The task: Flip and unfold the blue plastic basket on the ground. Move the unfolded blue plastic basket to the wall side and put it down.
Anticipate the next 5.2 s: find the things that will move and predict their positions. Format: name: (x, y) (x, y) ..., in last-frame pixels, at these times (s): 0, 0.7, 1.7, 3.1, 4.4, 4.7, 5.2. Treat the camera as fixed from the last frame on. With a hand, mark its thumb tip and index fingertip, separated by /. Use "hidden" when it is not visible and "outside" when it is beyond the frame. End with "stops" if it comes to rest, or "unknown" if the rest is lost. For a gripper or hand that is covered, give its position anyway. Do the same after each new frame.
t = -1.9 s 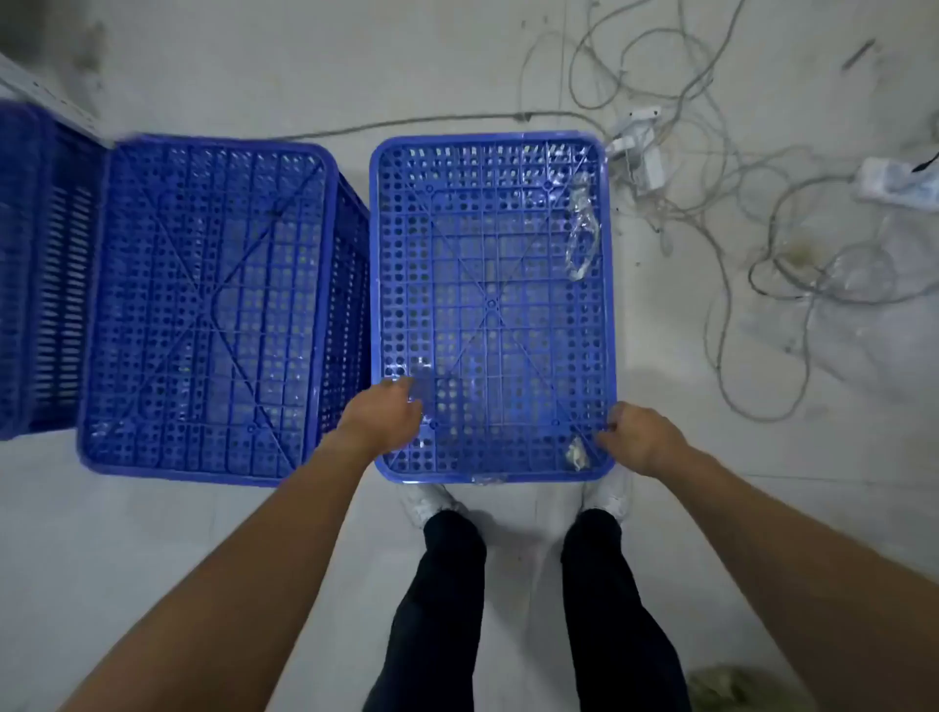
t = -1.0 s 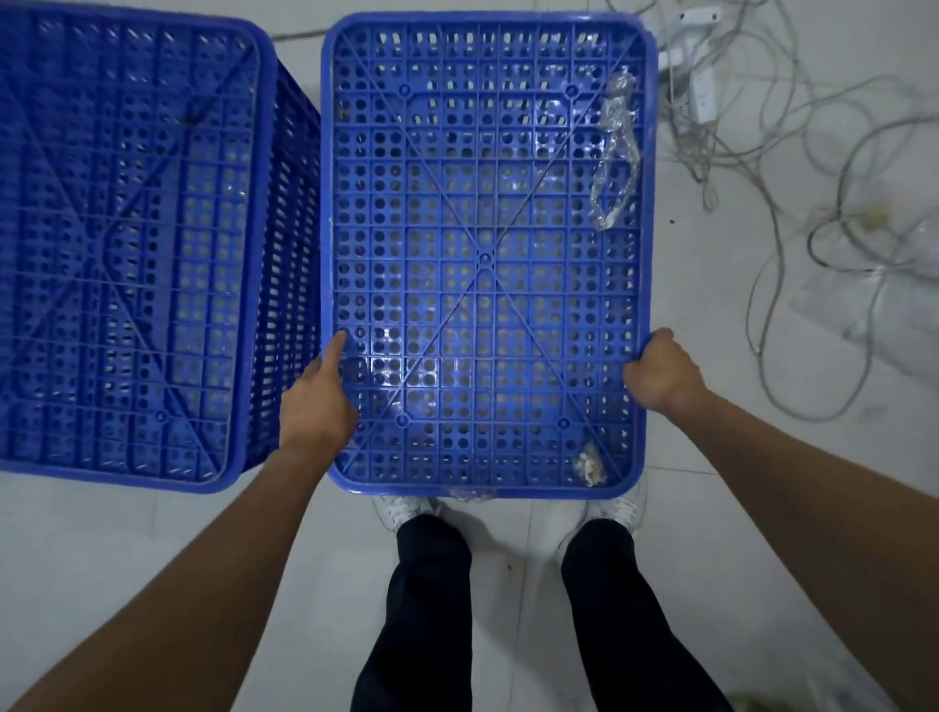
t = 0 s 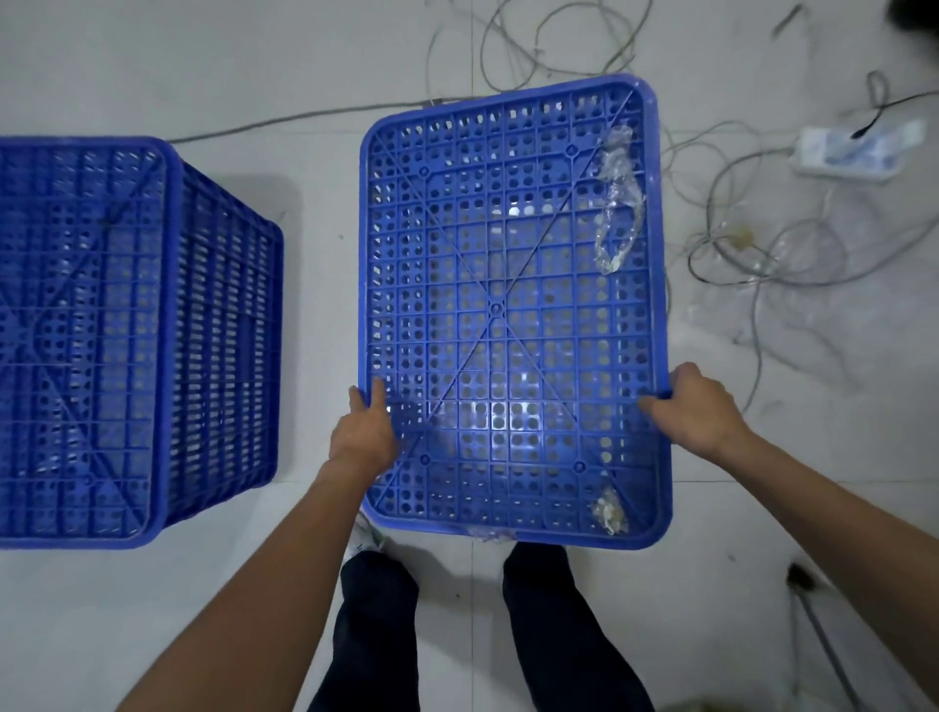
blue plastic basket with tape scraps: (506, 311) (417, 308) (340, 317) (465, 321) (395, 337) (381, 337) (381, 337)
left hand: (382, 441)/(373, 374) (426, 376)/(421, 371) (240, 406)/(223, 411) (343, 417)/(334, 386) (290, 427)/(271, 412) (280, 434)/(261, 421) (265, 394)/(257, 385)
right hand: (642, 398)/(669, 395) (434, 414)/(461, 401) (462, 367)/(463, 403) (545, 435)/(586, 477) (407, 420)/(426, 408) (480, 346)/(501, 331) (502, 324)/(529, 295)

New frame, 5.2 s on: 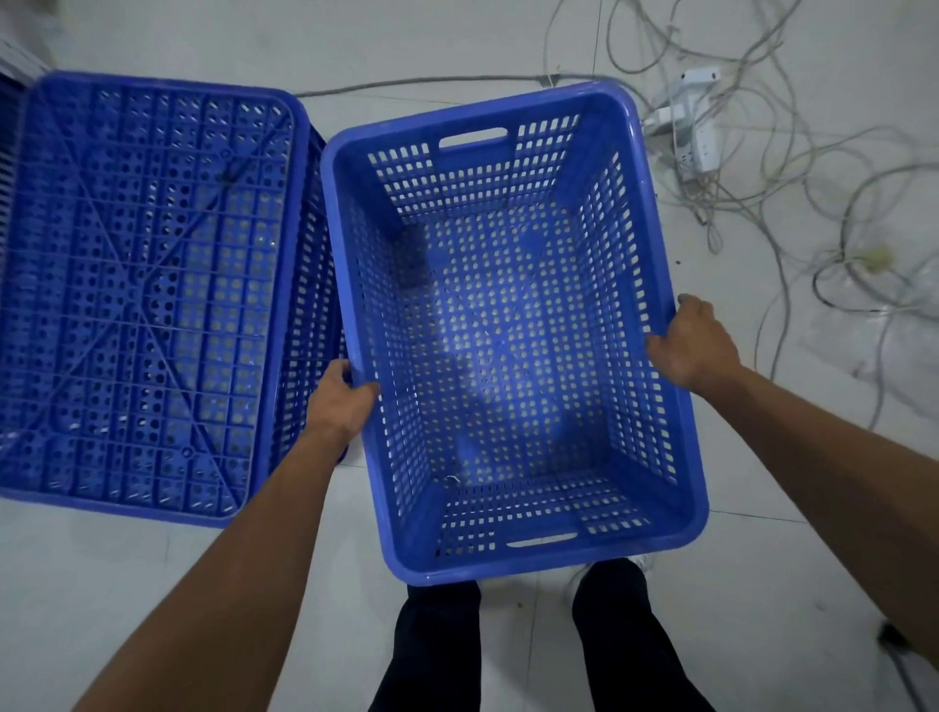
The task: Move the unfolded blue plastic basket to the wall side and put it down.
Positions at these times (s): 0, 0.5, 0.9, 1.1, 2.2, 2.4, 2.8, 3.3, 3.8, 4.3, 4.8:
blue plastic basket with tape scraps: (508, 335) (512, 339) (545, 398) (592, 456) hidden hidden hidden outside outside outside outside
left hand: (375, 383)/(365, 372) (371, 392)/(349, 366) (349, 400)/(324, 382) (313, 417)/(286, 409) unknown
right hand: (651, 337)/(681, 306) (659, 348)/(682, 336) (732, 370)/(756, 374) (860, 373)/(894, 387) unknown

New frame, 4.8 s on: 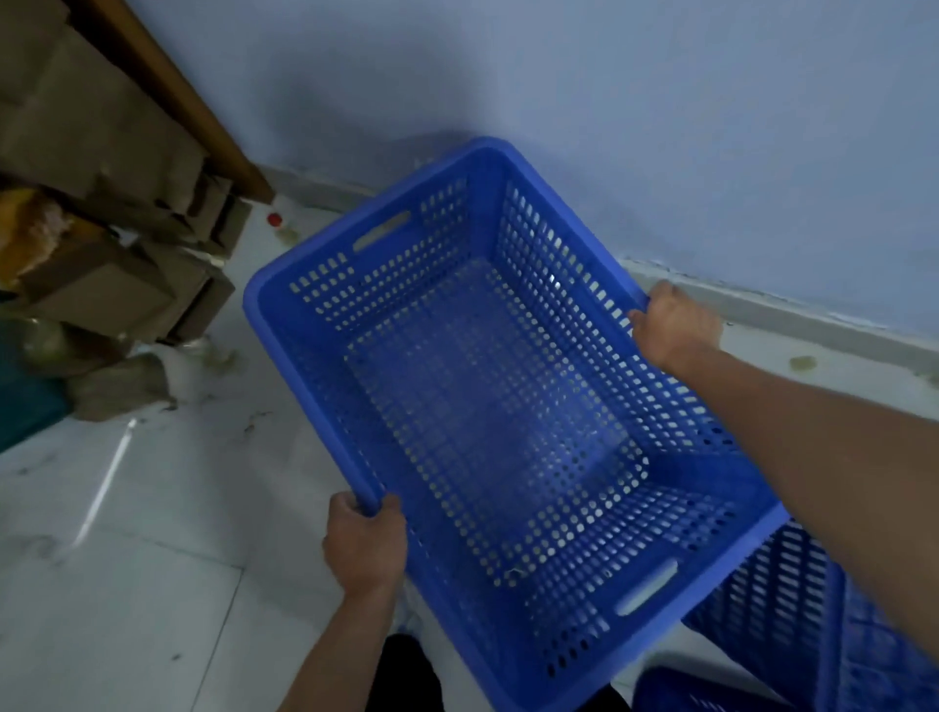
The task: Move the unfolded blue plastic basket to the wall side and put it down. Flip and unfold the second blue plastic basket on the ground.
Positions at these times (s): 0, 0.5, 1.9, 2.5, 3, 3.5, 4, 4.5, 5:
blue plastic basket with tape scraps: (506, 418) (505, 417) (493, 376) (503, 347) (517, 325) (522, 299) stops
left hand: (387, 494)/(372, 507) (433, 498)/(449, 528) (427, 507)/(410, 481) (426, 462)/(407, 440) (446, 430)/(425, 412) (472, 462)/(464, 427) outside/(670, 590) unknown
right hand: (638, 308)/(660, 305) (627, 293)/(637, 270) (521, 548)/(527, 528) (555, 506)/(559, 495) (592, 483)/(573, 461) (615, 509)/(608, 471) outside/(938, 664) unknown

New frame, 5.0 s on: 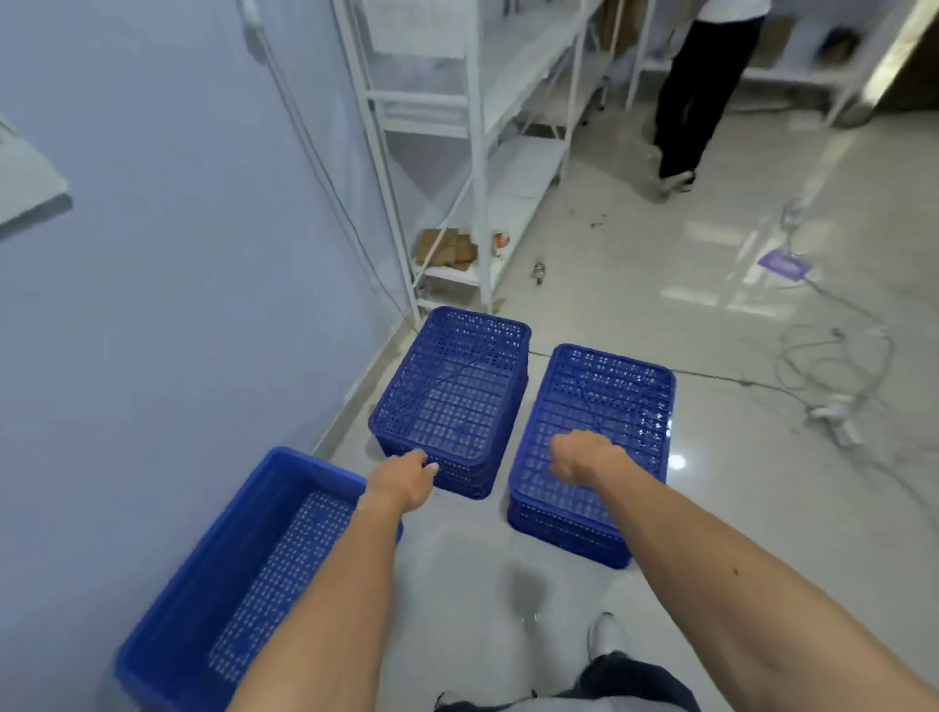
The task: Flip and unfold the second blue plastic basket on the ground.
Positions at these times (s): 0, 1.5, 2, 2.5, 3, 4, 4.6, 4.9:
blue perforated plastic basket: (594, 448) (594, 448) (593, 443) (604, 448) (660, 458) (654, 436) (634, 419) (625, 421)
left hand: (433, 462)/(423, 466) (544, 434)/(536, 432) (532, 446)/(532, 429) (535, 454)/(539, 428) (593, 461)/(594, 444) (645, 440)/(640, 447) (643, 422)/(630, 424) (612, 418)/(605, 413)
right hand: (560, 458)/(565, 455) (662, 483)/(667, 490) (657, 482)/(665, 483) (671, 490)/(681, 491) (737, 507)/(746, 508) (710, 461)/(727, 462) (645, 426)/(642, 425) (668, 440)/(683, 436)

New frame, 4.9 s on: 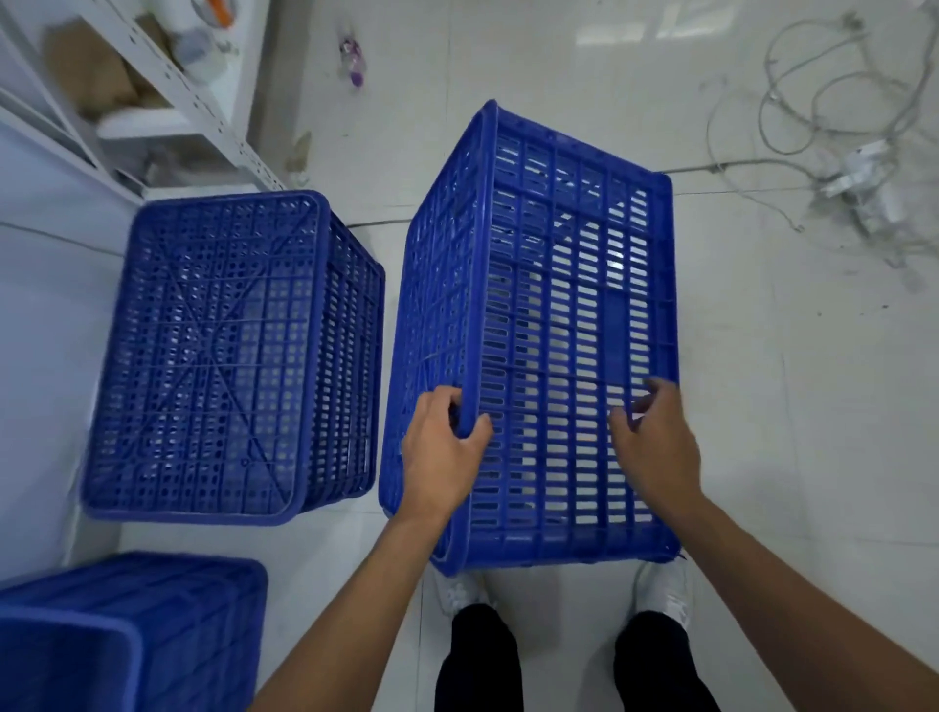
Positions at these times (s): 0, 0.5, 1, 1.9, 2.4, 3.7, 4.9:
blue perforated plastic basket: (531, 345) (477, 358) (541, 370) (602, 354) (539, 367) (493, 377) (589, 465)
left hand: (486, 412)/(467, 405) (371, 423)/(361, 419) (448, 450)/(439, 450) (494, 456)/(475, 447) (488, 419)/(472, 443) (392, 455)/(385, 453) (350, 478)/(321, 486)
right hand: (616, 406)/(644, 382) (588, 431)/(570, 466) (701, 424)/(675, 483) (677, 448)/(676, 470) (463, 489)/(479, 465) (620, 364)/(624, 366) (738, 308)/(781, 329)

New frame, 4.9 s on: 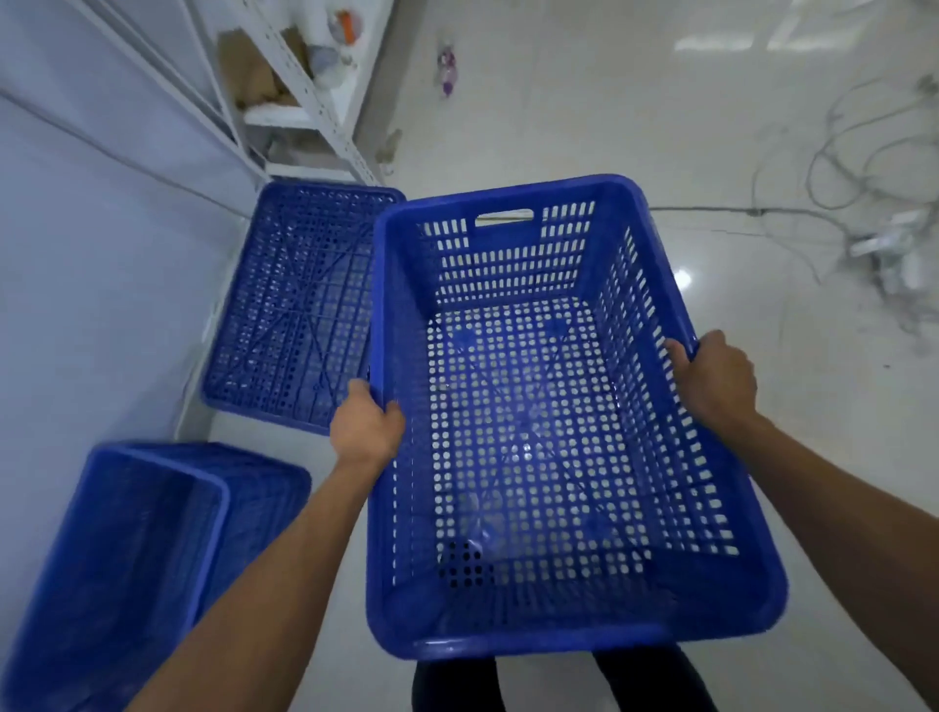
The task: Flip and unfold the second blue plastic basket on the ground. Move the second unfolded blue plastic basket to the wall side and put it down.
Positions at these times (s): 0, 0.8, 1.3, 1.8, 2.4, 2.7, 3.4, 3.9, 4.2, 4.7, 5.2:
blue perforated plastic basket: (543, 423) outside outside outside outside outside outside outside outside outside outside
left hand: (391, 401)/(373, 403) outside outside outside outside outside outside outside outside outside outside
right hand: (672, 338)/(702, 358) (303, 471)/(375, 439) outside outside outside outside outside outside (29, 680)/(28, 672) (24, 644)/(12, 652) (19, 635)/(8, 647)

